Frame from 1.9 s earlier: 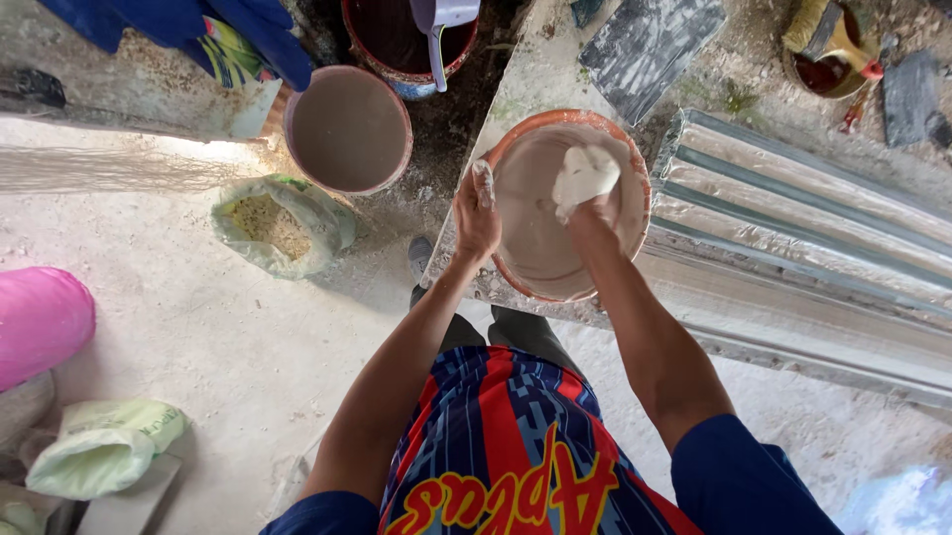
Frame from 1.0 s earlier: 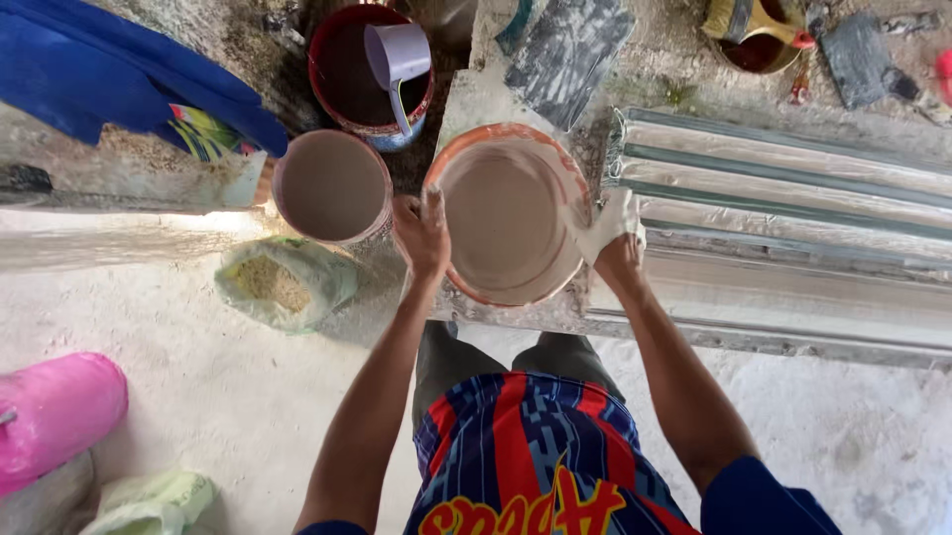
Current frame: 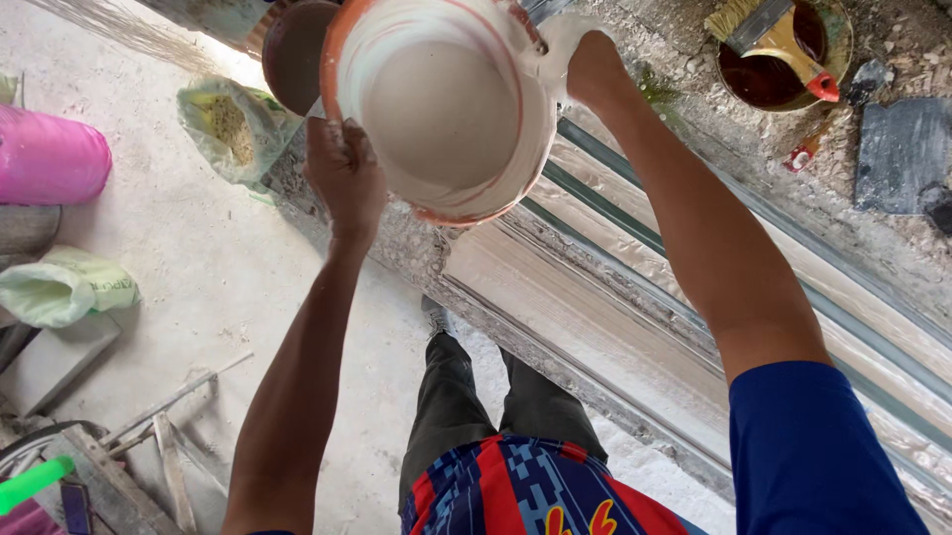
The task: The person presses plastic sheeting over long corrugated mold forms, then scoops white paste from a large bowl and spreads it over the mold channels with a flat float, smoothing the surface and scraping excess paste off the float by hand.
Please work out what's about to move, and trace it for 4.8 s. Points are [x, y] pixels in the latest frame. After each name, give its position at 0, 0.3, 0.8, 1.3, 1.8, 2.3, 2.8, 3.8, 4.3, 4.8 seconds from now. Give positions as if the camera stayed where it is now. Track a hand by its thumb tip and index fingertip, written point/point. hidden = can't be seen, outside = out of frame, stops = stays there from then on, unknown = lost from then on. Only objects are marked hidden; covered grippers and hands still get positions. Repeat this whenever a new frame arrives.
orange plastic plaster bucket: [439, 104] [452, 110] [441, 108] [445, 113] [452, 122] [477, 140] [535, 157] [668, 225] [737, 258] [795, 280]
left hand: [349, 125]/[347, 136] [375, 128]/[373, 149] [374, 130]/[372, 146] [384, 135]/[380, 143] [408, 149]/[398, 145] [434, 167]/[427, 165] [482, 161]/[477, 171] [639, 234]/[636, 234] [719, 265]/[719, 273] [784, 306]/[778, 320]
right hand: [531, 60]/[553, 62] [524, 61]/[547, 64] [505, 60]/[522, 62] [508, 60]/[528, 65] [517, 67]/[534, 83] [543, 77]/[554, 89] [604, 86]/[610, 93] [735, 155]/[734, 159] [794, 197]/[789, 199] [855, 230]/[854, 233]

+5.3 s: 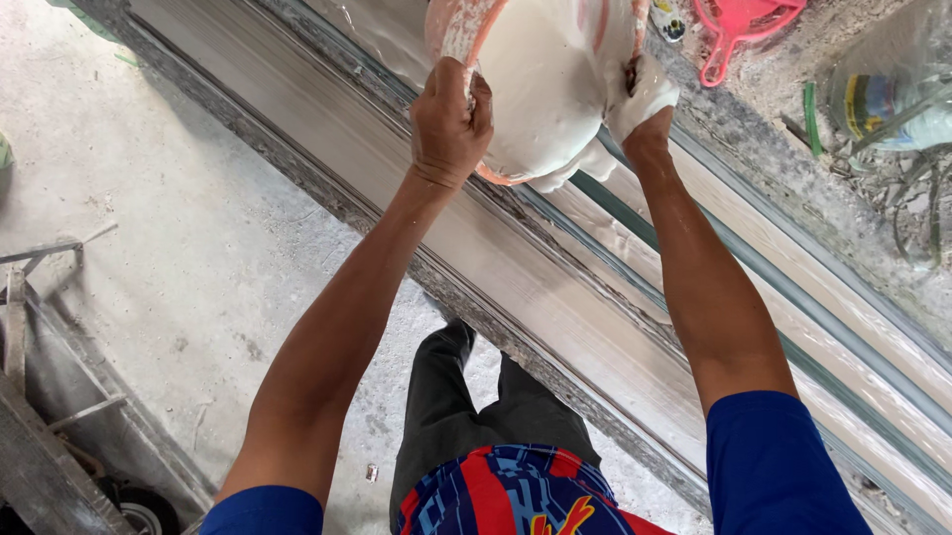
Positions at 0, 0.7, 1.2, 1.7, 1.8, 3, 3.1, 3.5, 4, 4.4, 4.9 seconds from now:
orange plastic plaster bucket: [533, 71] [653, 185] [796, 269] outside outside outside outside outside outside outside [747, 145]
left hand: [479, 79]/[466, 82] [627, 180]/[620, 183] [773, 300]/[771, 313] [951, 445]/outside outside outside outside outside outside outside [698, 185]/[699, 189]
right hand: [612, 63]/[619, 81] [730, 149]/[740, 161] [851, 246]/[848, 265] outside outside outside outside outside outside outside [809, 133]/[802, 154]

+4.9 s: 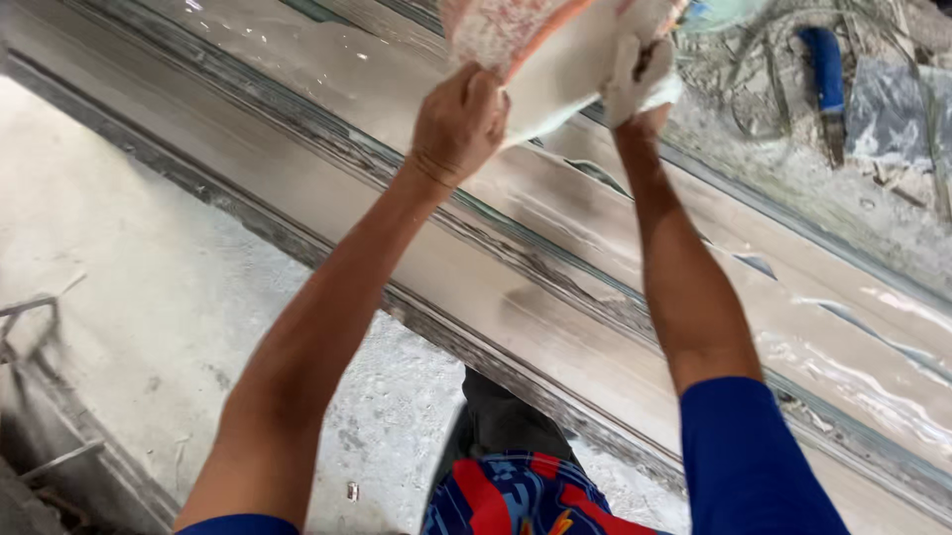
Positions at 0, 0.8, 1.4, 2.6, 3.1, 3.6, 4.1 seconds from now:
orange plastic plaster bucket: [558, 48] outside outside outside outside outside outside
left hand: [513, 94]/[505, 94] outside outside outside outside outside outside
right hand: [626, 28]/[632, 55] outside outside outside outside outside outside

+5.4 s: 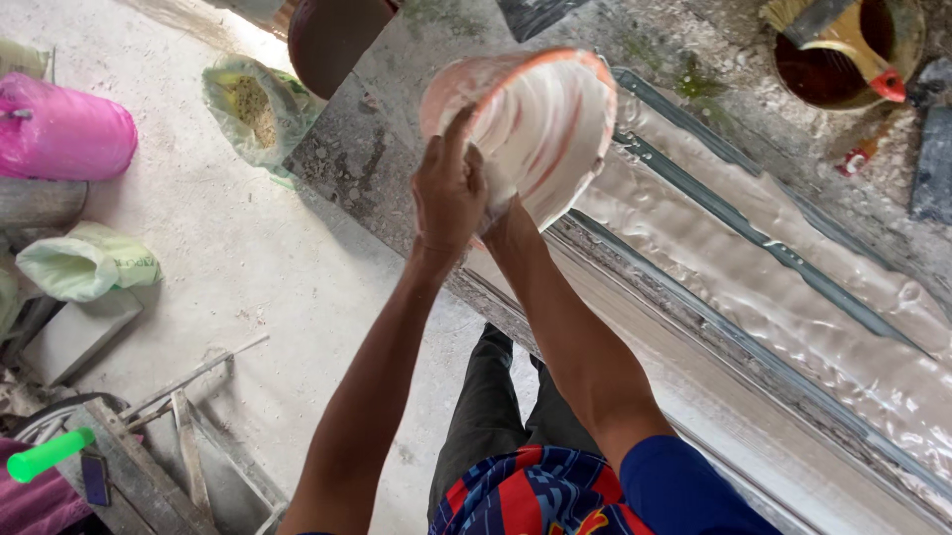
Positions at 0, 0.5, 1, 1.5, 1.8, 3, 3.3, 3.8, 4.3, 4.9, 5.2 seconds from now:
orange plastic plaster bucket: [521, 137] [462, 130] [473, 134] [472, 131] [500, 143] [503, 145] [509, 152] [513, 158] [526, 159] [534, 123] [520, 128]
left hand: [470, 154]/[466, 117] [381, 153]/[372, 134] [383, 129]/[381, 116] [369, 127]/[380, 103] [418, 111]/[424, 79] [438, 95]/[442, 57] [446, 103]/[452, 67] [458, 110]/[467, 77] [485, 113]/[492, 75] [496, 63]/[500, 32] [448, 71]/[451, 40]
right hand: [437, 154]/[416, 154] [652, 99]/[651, 108] [671, 34]/[665, 48] [511, 133]/[506, 118] [453, 85]/[452, 71] [446, 105]/[439, 89] [438, 75]/[433, 64] [450, 120]/[439, 106] [470, 137]/[453, 131] [522, 141]/[503, 129] [673, 112]/[670, 125]

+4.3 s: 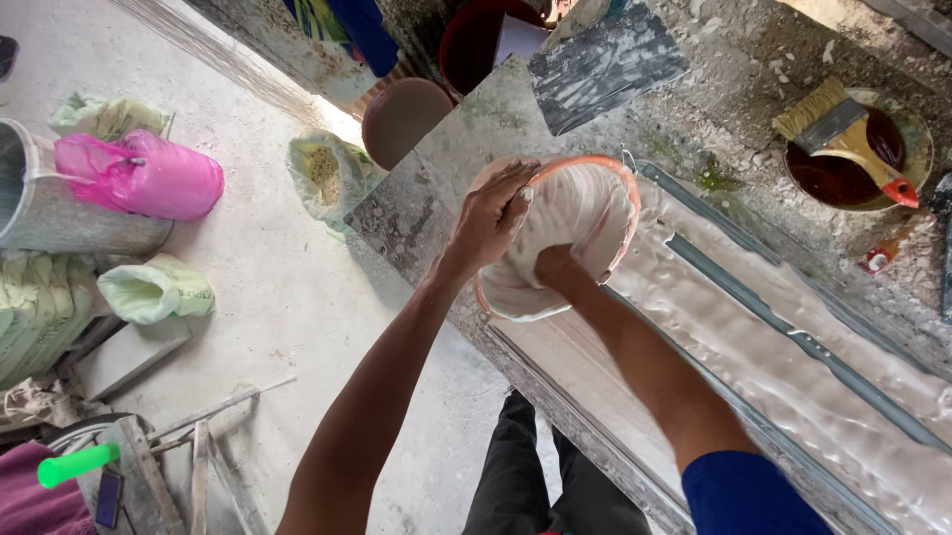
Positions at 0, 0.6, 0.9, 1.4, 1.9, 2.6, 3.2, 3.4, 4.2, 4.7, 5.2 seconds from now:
orange plastic plaster bucket: [556, 235] [571, 208] [559, 212] [547, 217] [548, 235] [555, 245] [554, 215] [538, 218] [549, 234] [552, 241] [565, 240]
left hand: [525, 195]/[533, 166] [538, 157]/[543, 134] [497, 161]/[502, 138] [479, 175]/[481, 149] [481, 192]/[484, 166] [504, 214]/[513, 183] [488, 174]/[493, 144] [461, 185]/[465, 163] [478, 202]/[480, 178] [491, 213]/[497, 187] [517, 208]/[528, 182]
right hand: [511, 213]/[496, 207] [555, 220]/[539, 209] [692, 207]/[689, 218] [693, 151]/[688, 158] [509, 164]/[500, 171] [497, 225]/[495, 234] [625, 214]/[577, 226] [690, 168]/[659, 175] [563, 170]/[521, 165] [511, 252]/[494, 215] [480, 243]/[467, 228]

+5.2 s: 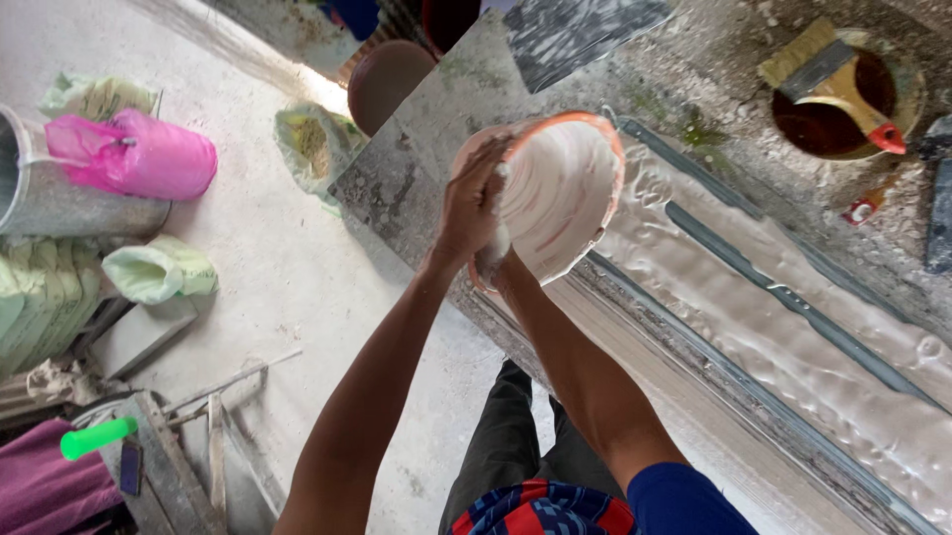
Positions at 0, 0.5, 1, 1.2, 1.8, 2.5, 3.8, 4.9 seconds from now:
orange plastic plaster bucket: [541, 198] [514, 179] [510, 191] [513, 178] [457, 185] [376, 184] stops
left hand: [497, 169]/[506, 141] [435, 160]/[444, 143] [444, 172]/[436, 146] [441, 167]/[440, 149] [370, 214]/[383, 198] [422, 287]/[418, 280] [561, 197]/[555, 195] [570, 161]/[550, 142]
right hand: [464, 208]/[451, 194] [700, 144]/[678, 153] [659, 179]/[639, 180] [597, 179]/[601, 189] [675, 163]/[661, 163] [654, 257]/[660, 250] [550, 261]/[577, 214] [604, 242]/[625, 223]

